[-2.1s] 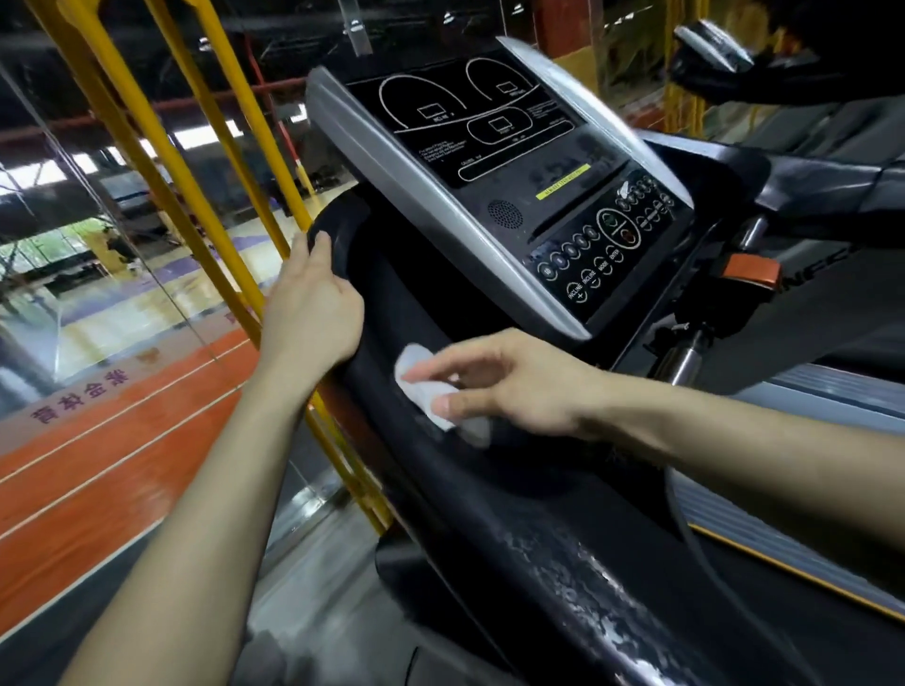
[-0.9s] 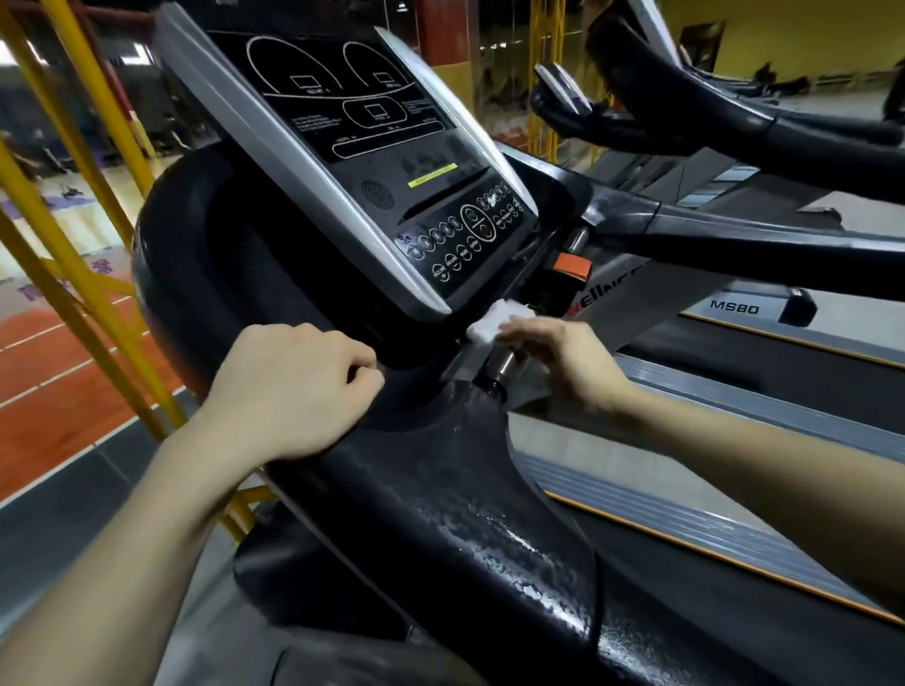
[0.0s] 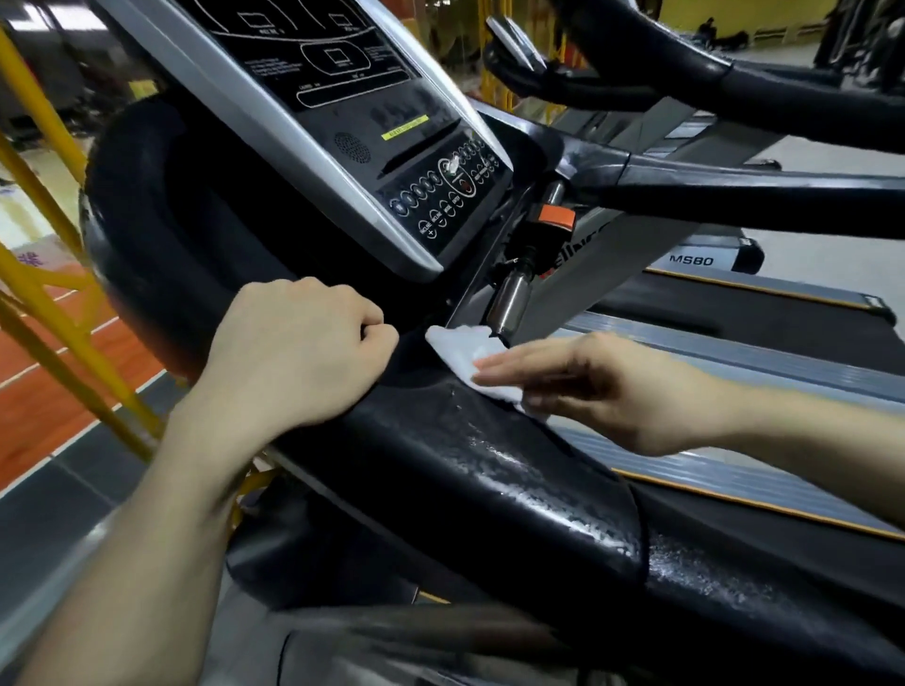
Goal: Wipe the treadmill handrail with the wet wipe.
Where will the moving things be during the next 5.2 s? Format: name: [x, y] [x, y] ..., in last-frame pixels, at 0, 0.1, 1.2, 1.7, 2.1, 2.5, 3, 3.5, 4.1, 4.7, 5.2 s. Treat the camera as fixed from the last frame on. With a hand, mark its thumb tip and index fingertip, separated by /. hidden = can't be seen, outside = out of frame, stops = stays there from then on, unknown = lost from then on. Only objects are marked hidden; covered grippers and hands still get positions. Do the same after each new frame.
white wet wipe: [471, 356] [469, 360] [195, 235] [54, 138] [59, 170] outside [169, 4] [139, 30] outside outside [239, 48]
left hand: [375, 317]/[357, 350] [377, 320]/[358, 349] [157, 156]/[207, 179] [108, 131]/[130, 116] [116, 153]/[130, 129] outside outside outside outside outside outside
right hand: [530, 393]/[484, 376] [532, 409]/[475, 380] [225, 224]/[187, 211] [108, 175]/[78, 173] [78, 189]/[69, 205] outside [218, 80]/[159, 11] [202, 112]/[166, 77] [167, 15]/outside outside/[159, 15] [244, 74]/[242, 70]

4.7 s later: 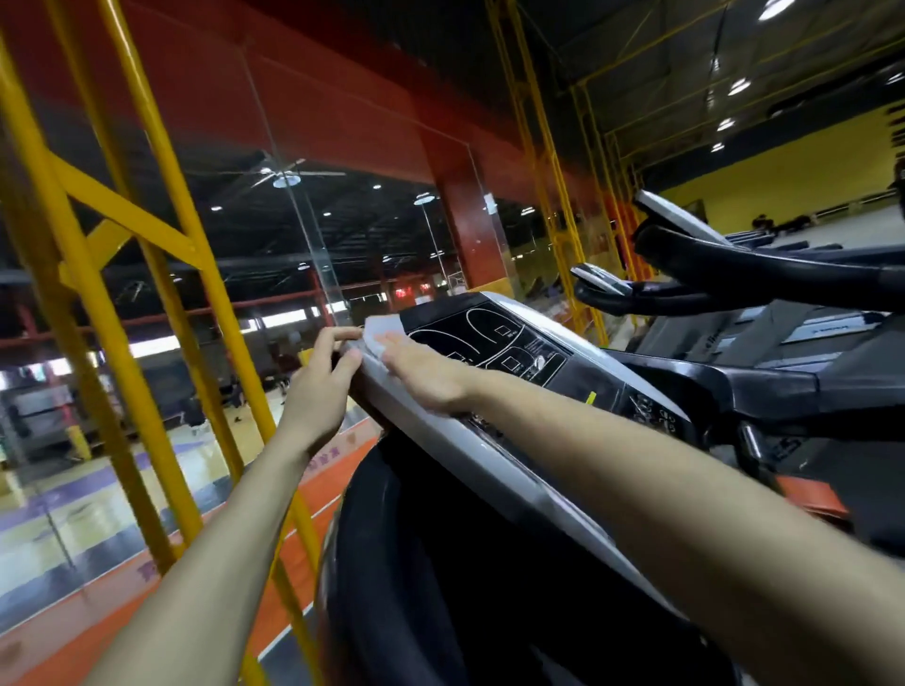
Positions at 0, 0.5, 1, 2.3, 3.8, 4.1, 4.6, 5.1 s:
white wet wipe: [382, 334] [456, 395] [589, 507] [628, 455] [424, 367] [406, 325] [377, 326] [452, 347]
left hand: [356, 348]/[365, 333] [375, 344]/[370, 335] [458, 408]/[444, 355] [456, 426]/[443, 362] [393, 357]/[366, 318] [396, 359]/[365, 319] [391, 363]/[355, 320] [391, 362]/[356, 324]
right hand: [384, 362]/[389, 375] [464, 420]/[453, 407] [607, 575]/[587, 497] [640, 475]/[624, 483] [449, 386]/[430, 363] [405, 346]/[400, 321] [395, 338]/[378, 319] [461, 365]/[450, 343]

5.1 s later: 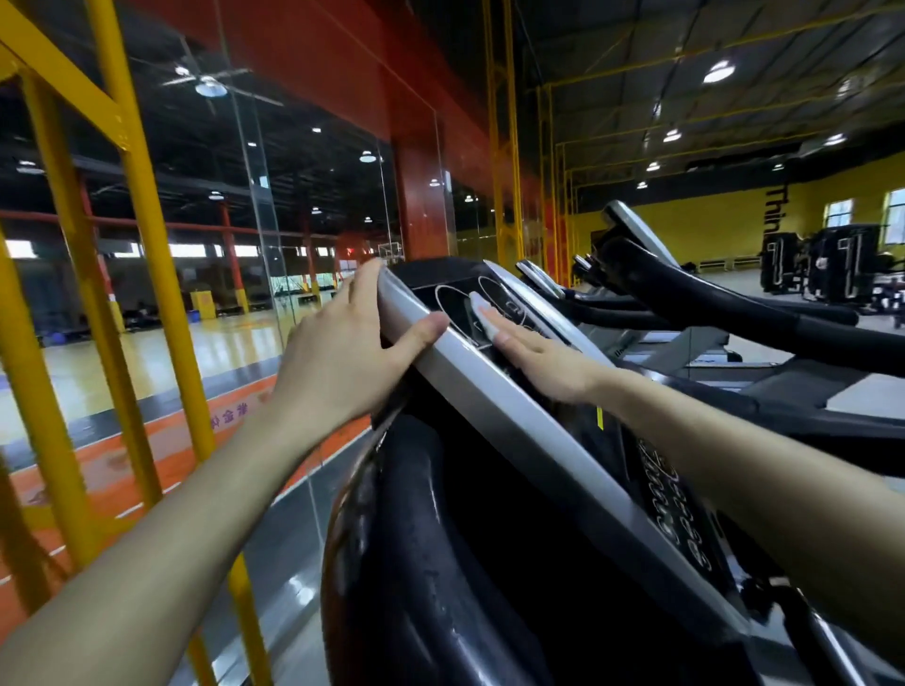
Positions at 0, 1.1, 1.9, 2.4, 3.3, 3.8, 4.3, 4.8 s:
white wet wipe: [482, 313] [401, 534] [435, 533] outside outside hidden hidden outside
left hand: [447, 314]/[382, 260] [402, 429]/[434, 438] [399, 501]/[480, 483] [412, 568]/[486, 534] outside/[498, 627] outside outside outside
right hand: [494, 335]/[476, 307] [429, 547]/[385, 508] [415, 546]/[445, 498] outside outside unknown

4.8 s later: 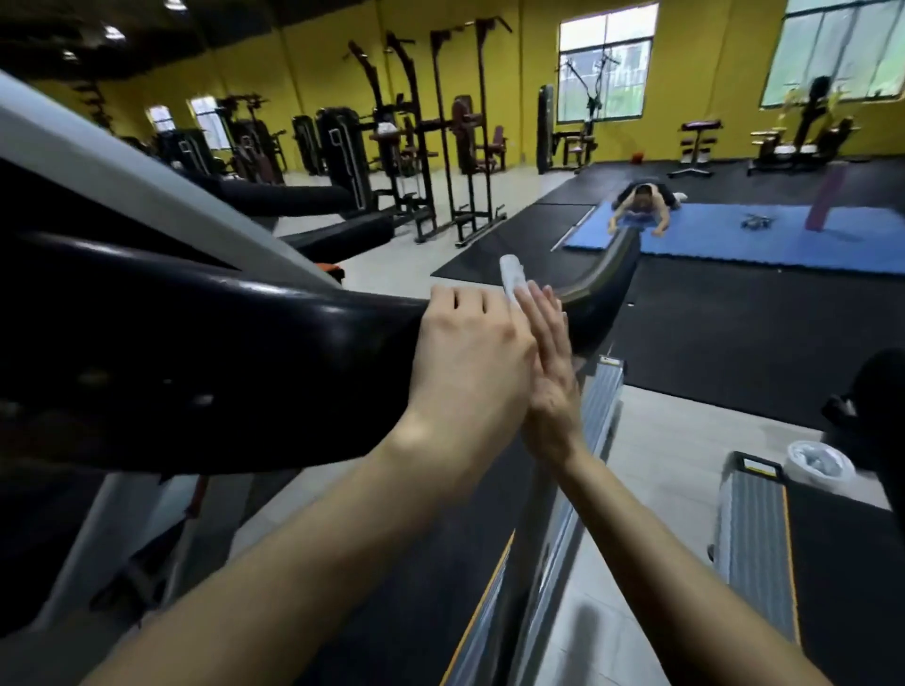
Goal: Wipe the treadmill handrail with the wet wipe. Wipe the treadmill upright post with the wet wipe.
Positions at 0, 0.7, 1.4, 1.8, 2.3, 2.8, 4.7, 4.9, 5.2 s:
white wet wipe: [512, 277] outside outside outside outside hidden hidden [587, 443] [592, 381]
left hand: [516, 331]/[500, 308] outside outside outside outside outside [641, 385]/[644, 386] [618, 325]/[623, 311] [568, 333]/[544, 292]
right hand: [532, 336]/[525, 291] outside outside outside outside [261, 639]/[216, 623] unknown

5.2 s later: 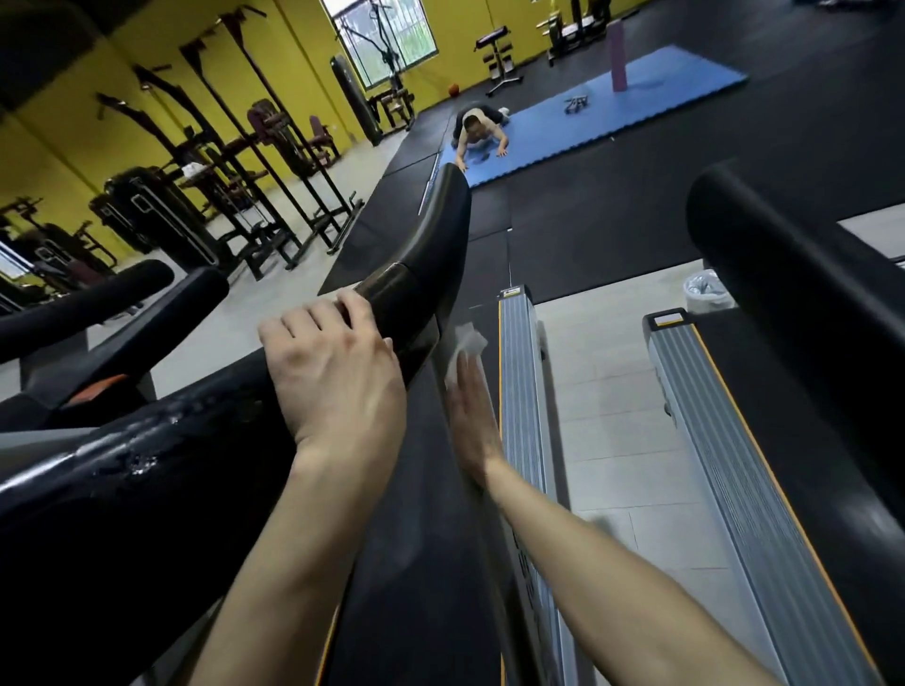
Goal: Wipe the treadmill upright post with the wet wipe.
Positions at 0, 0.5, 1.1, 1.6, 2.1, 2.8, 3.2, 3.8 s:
white wet wipe: [465, 351] [468, 319] [487, 378] [483, 363] [447, 372] [464, 455] [469, 486] [466, 513]
left hand: [382, 339]/[333, 306] [400, 350]/[332, 299] [398, 349]/[328, 307] [397, 350]/[325, 308] [401, 350]/[330, 305] [402, 346]/[335, 300] [414, 370]/[398, 338] [477, 672]/[465, 638]
right hand: [454, 385]/[464, 352] [465, 334]/[462, 321] [486, 384]/[473, 381] [488, 365]/[479, 357] [448, 413]/[447, 377] [477, 498]/[461, 461] [478, 534]/[467, 495] [488, 553]/[470, 519]

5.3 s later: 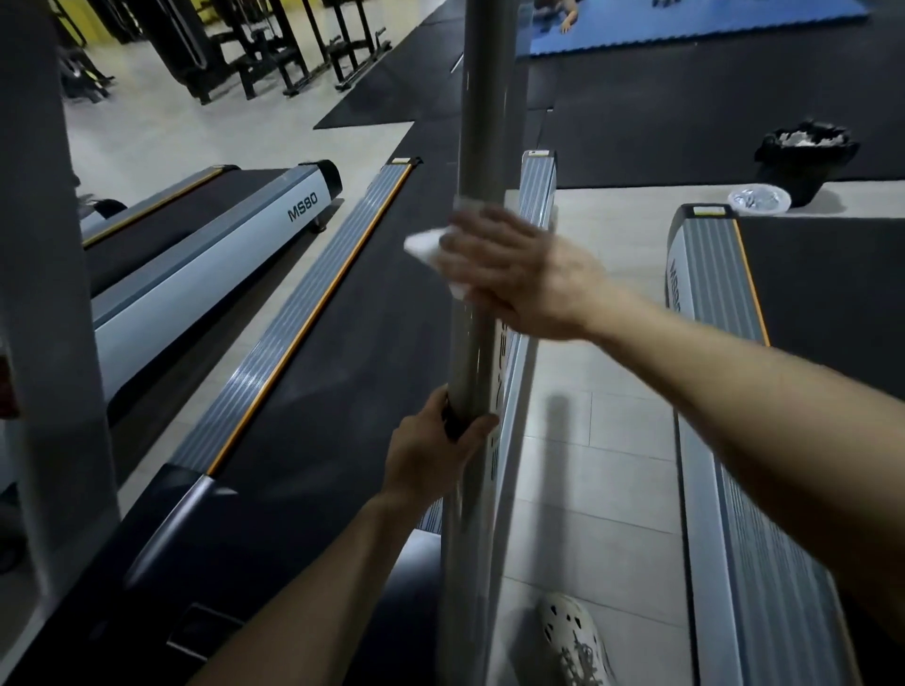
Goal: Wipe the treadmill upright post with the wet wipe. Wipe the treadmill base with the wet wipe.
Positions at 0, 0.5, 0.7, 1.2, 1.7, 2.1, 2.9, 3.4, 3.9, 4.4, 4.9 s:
white wet wipe: [433, 252] [432, 362] [433, 377] [429, 423] [419, 472] [418, 491] [419, 621] [417, 609] [372, 675] [382, 637] outside
left hand: [492, 415]/[465, 397] [498, 490]/[459, 464] [494, 487]/[458, 472] [491, 486]/[462, 473] [495, 480]/[461, 453] [481, 575]/[435, 497] [381, 642]/[374, 609] [373, 666]/[367, 633] outside/[316, 667] outside outside/[278, 666]
right hand: [468, 285]/[440, 251] [450, 379]/[442, 363] [449, 399]/[444, 381] [457, 451]/[437, 426] [455, 481]/[416, 464] [456, 504]/[421, 477] [448, 632]/[416, 615] [439, 614]/[415, 597] outside/[369, 668] [342, 682]/[388, 629] outside/[318, 681]

